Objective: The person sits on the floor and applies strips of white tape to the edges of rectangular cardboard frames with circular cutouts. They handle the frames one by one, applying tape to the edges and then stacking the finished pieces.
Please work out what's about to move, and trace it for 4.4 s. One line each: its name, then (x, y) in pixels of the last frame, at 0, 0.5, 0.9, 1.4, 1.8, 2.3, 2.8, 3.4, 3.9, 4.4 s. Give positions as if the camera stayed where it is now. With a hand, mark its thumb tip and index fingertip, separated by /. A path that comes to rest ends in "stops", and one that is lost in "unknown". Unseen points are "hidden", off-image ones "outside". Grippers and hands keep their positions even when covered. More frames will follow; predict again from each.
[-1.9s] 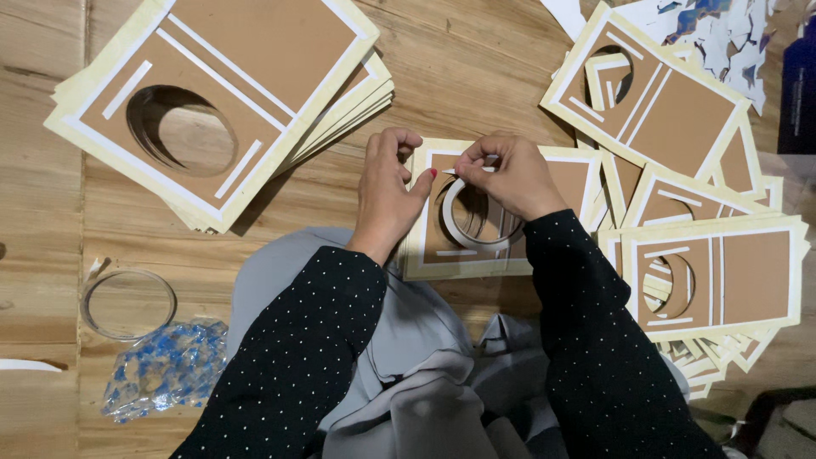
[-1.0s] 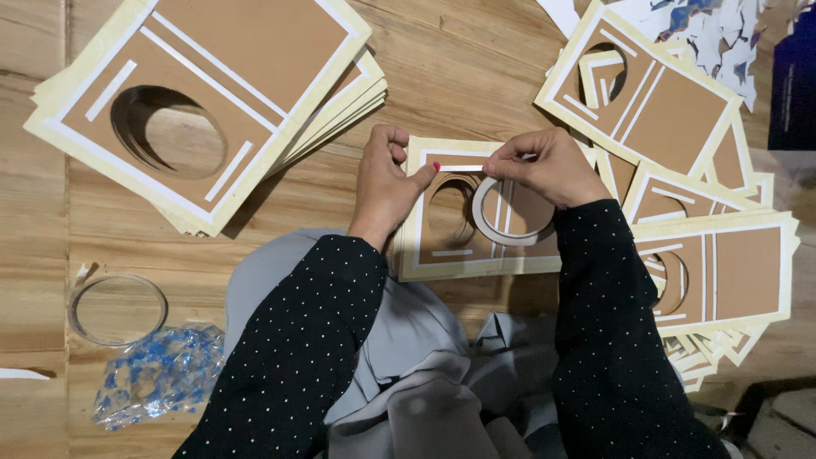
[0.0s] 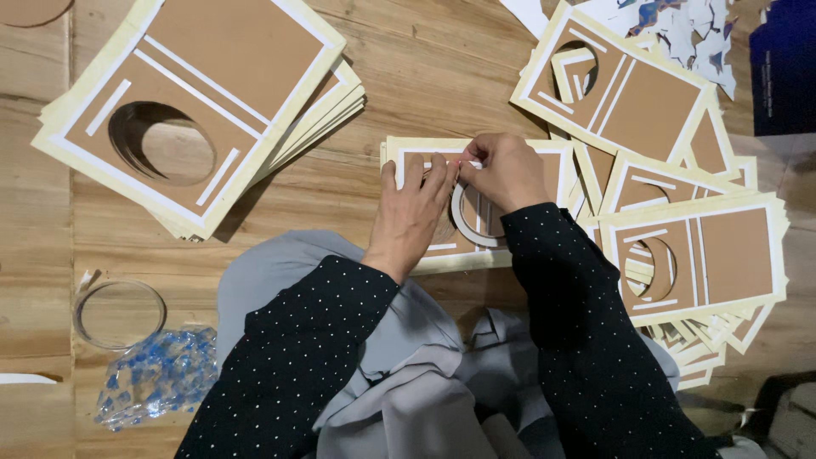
roll of white tape: (488, 209) (519, 217) (527, 360) (513, 346) (654, 383) (451, 296) (457, 292) (454, 297) (484, 293) (480, 292)
cardboard frame with round cutout: (479, 204) (479, 204) (476, 205) (517, 221) (679, 244) (674, 241) stops
left hand: (428, 197)/(453, 166) (431, 198)/(449, 164) (431, 260)/(442, 246) (476, 315)/(459, 230) (410, 249)/(391, 194) (439, 265)/(432, 270) (405, 247)/(404, 243) (415, 260)/(399, 256) stops
right hand: (462, 168)/(466, 164) (498, 151)/(513, 151) (499, 277)/(497, 273) (540, 274)/(537, 294) (677, 324)/(676, 348) (433, 273)/(440, 263) (438, 259)/(438, 253) (431, 256)/(432, 256) (459, 260)/(461, 252) (460, 257)/(461, 249)

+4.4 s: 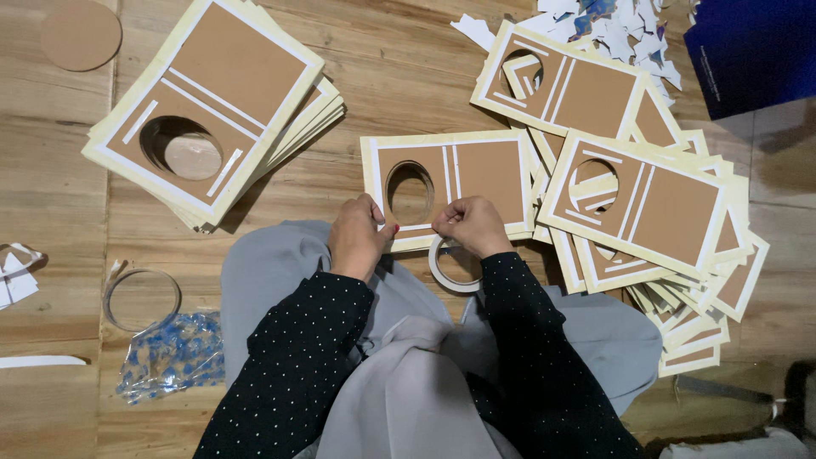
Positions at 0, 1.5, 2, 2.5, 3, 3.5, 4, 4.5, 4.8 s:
roll of white tape: (459, 263) (448, 228) (425, 195) (425, 193) (458, 182) (454, 193) (454, 192) (477, 213) (488, 280)
left hand: (395, 230)/(378, 224) (362, 176)/(366, 169) (374, 178)/(377, 166) (379, 183)/(386, 164) (376, 184)/(382, 165) (376, 185)/(383, 165) (402, 179)/(416, 154) (401, 187)/(416, 160) (383, 209)/(348, 176)
right hand: (437, 231)/(438, 226) (418, 190)/(426, 193) (401, 160)/(403, 160) (398, 157)/(403, 160) (427, 153)/(433, 151) (429, 155)/(434, 154) (424, 156)/(431, 154) (443, 150)/(462, 147) (453, 228)/(484, 182)

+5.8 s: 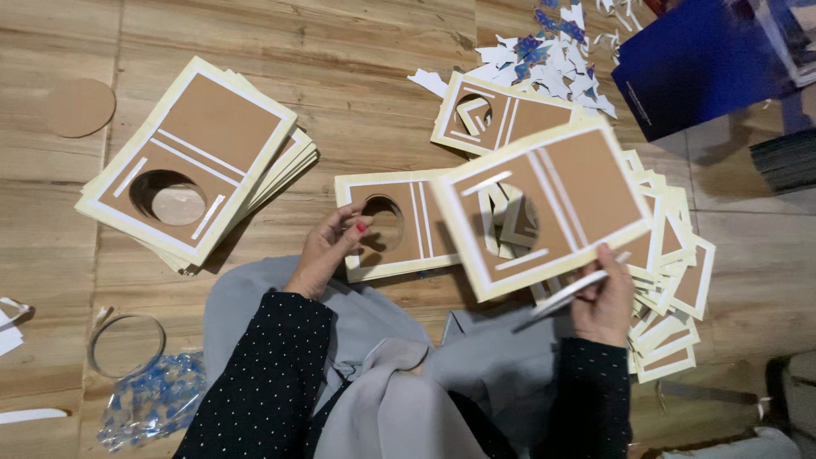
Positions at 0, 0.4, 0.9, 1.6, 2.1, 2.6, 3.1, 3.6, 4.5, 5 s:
roll of white tape: (570, 293) (503, 308) (405, 281) (433, 293) (428, 295) (405, 284) (398, 287) (401, 285) (430, 283) (431, 281)
cardboard frame with round cutout: (543, 208) (596, 218) stops
left hand: (365, 225)/(360, 201) (345, 226)/(346, 216) (363, 252)/(366, 247) (382, 286)/(387, 242) (391, 263)/(384, 256) (354, 222)/(346, 216) (361, 258)/(355, 248) (365, 255)/(352, 246) (365, 257)/(352, 246) (391, 270)/(399, 255)
right hand: (601, 243)/(599, 258) (512, 289)/(517, 272) (391, 266)/(390, 261) (435, 266)/(435, 266) (423, 263)/(426, 264) (390, 259)/(393, 257) (383, 257)/(381, 257) (384, 257)/(384, 259) (411, 258)/(412, 253) (407, 253)/(412, 252)

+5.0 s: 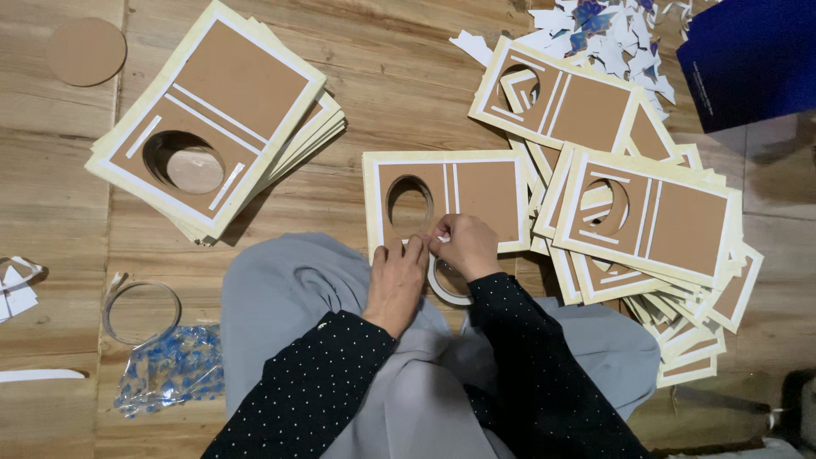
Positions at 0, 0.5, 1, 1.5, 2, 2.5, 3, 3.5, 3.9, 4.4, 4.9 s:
roll of white tape: (456, 274) (473, 255) (470, 242) (434, 212) (424, 210) (445, 203) (447, 211) (449, 207) (473, 198) (482, 352) (474, 324)
cardboard frame with round cutout: (447, 204) (447, 204) (447, 204) (447, 204) (447, 204) (447, 204) (447, 204) (447, 204) (447, 204) (432, 213) (434, 214)
left hand: (417, 261)/(426, 246) (410, 258)/(422, 240) (382, 189)/(377, 175) (372, 191)/(374, 180) (376, 194)/(382, 177) (381, 194)/(384, 181) (381, 197)/(384, 182) (398, 197)/(412, 172) (395, 194)/(404, 175) (372, 203)/(347, 182) (377, 214)/(345, 200)
right hand: (433, 242)/(438, 240) (466, 212)/(470, 213) (425, 217)/(451, 197) (411, 174)/(416, 175) (406, 170)/(412, 172) (414, 176)/(418, 171) (429, 178)/(431, 175) (423, 174)/(427, 171) (437, 165)/(449, 160) (459, 279)/(464, 281) (470, 269)/(458, 268)

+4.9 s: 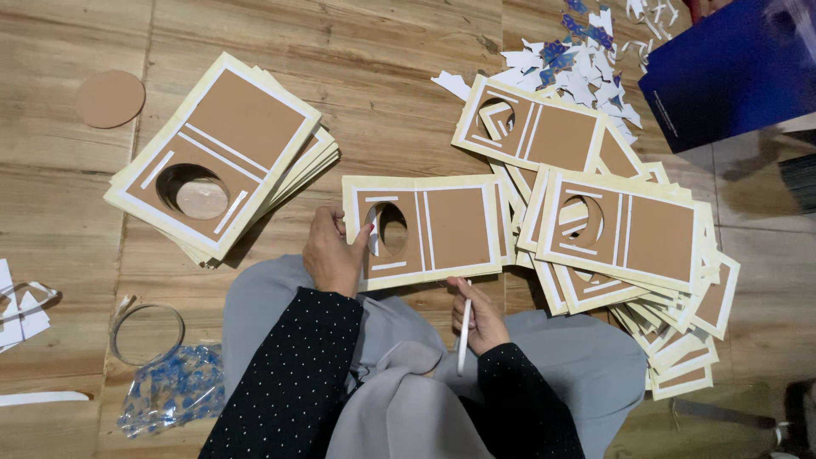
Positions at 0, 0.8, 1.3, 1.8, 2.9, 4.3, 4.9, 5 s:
roll of white tape: (464, 331) (430, 363) (432, 356) (423, 362) (476, 316) (436, 283) (419, 283) (419, 282)
cardboard frame with round cutout: (423, 231) (419, 262) (442, 249) (424, 254) (614, 217) stops
left hand: (369, 230)/(340, 218) (417, 250)/(408, 255) (402, 243)/(405, 249) (420, 266)/(416, 268) (445, 332)/(416, 345) (398, 278)/(395, 246) (375, 256)/(372, 249) (375, 257)/(372, 249)
right hand: (458, 279)/(447, 279) (422, 307)/(428, 321) (440, 295)/(440, 310) (431, 302)/(432, 312) (456, 258)/(480, 246) (426, 262)/(424, 261) (400, 258)/(403, 259) (401, 259)/(404, 259)

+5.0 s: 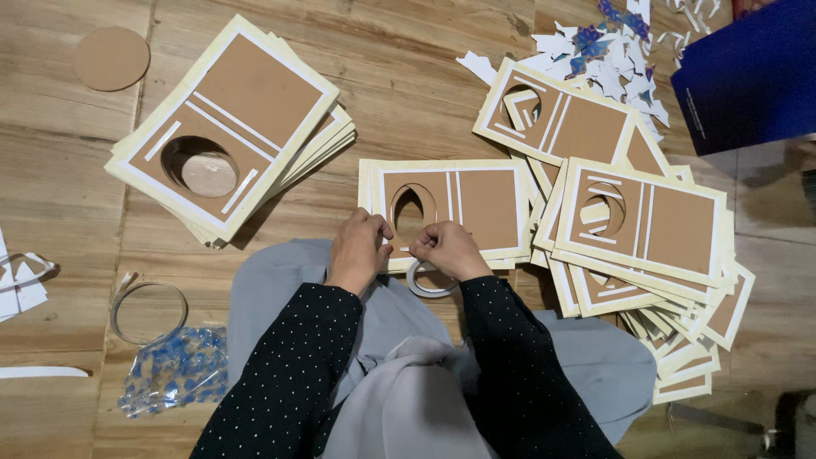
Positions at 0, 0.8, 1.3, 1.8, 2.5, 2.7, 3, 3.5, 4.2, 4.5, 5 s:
roll of white tape: (433, 277) (449, 270) (460, 281) (457, 280) (462, 282) (470, 270) (491, 292) (472, 263) (435, 217) stops
left hand: (390, 248)/(387, 239) (402, 248)/(386, 225) (399, 247)/(384, 225) (402, 234)/(402, 225) (415, 261)/(422, 246) (415, 262)/(423, 246) (412, 271)/(425, 248) (385, 227)/(375, 185) (390, 243)/(387, 197) (391, 242)/(388, 190) (389, 238)/(389, 188)
right hand: (416, 252)/(419, 251) (420, 253)/(434, 248) (438, 253)/(439, 247) (436, 251)/(442, 247) (439, 243)/(443, 241) (474, 220)/(474, 218) (464, 248)/(482, 204) (463, 235)/(460, 233) (410, 184)/(413, 181) (412, 181)/(411, 181) (412, 177)/(410, 177)

